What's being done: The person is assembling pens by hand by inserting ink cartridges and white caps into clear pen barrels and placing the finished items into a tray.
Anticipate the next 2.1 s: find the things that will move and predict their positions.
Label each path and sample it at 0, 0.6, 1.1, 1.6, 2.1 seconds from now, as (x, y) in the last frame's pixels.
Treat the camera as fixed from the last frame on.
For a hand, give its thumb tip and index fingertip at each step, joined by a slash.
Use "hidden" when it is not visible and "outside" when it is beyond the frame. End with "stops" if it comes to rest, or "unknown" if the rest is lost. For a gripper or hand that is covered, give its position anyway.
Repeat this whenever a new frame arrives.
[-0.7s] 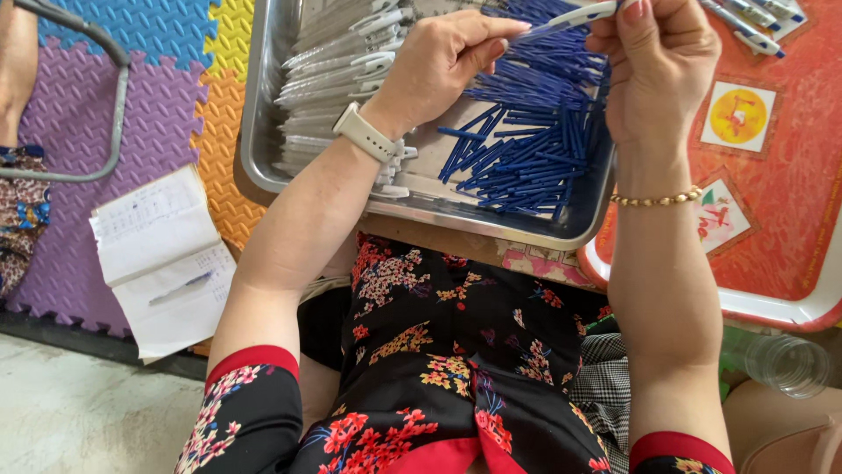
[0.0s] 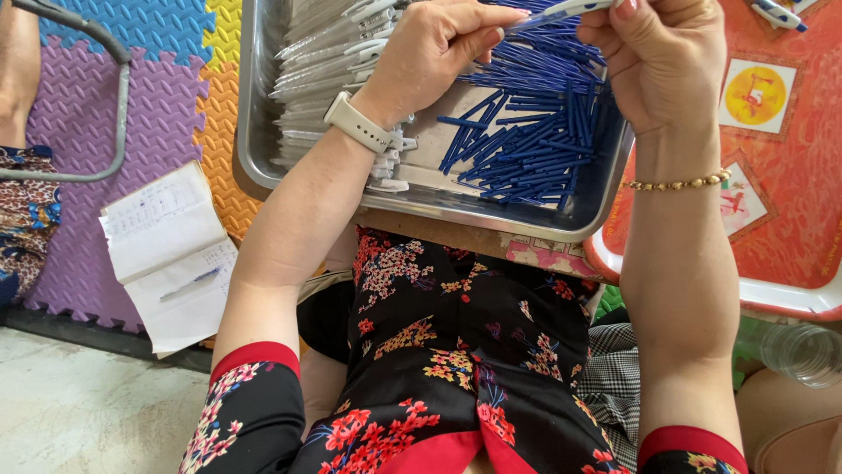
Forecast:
clear pen with white clip and blue insert: (559, 12) (571, 23) (551, 15) outside hidden
left hand: (503, 33)/(523, 18) (507, 42)/(530, 25) (503, 37)/(524, 18) (519, 30)/(536, 7) (506, 12)/outside
right hand: (623, 3)/outside (619, 19)/(612, 5) (626, 2)/outside outside outside

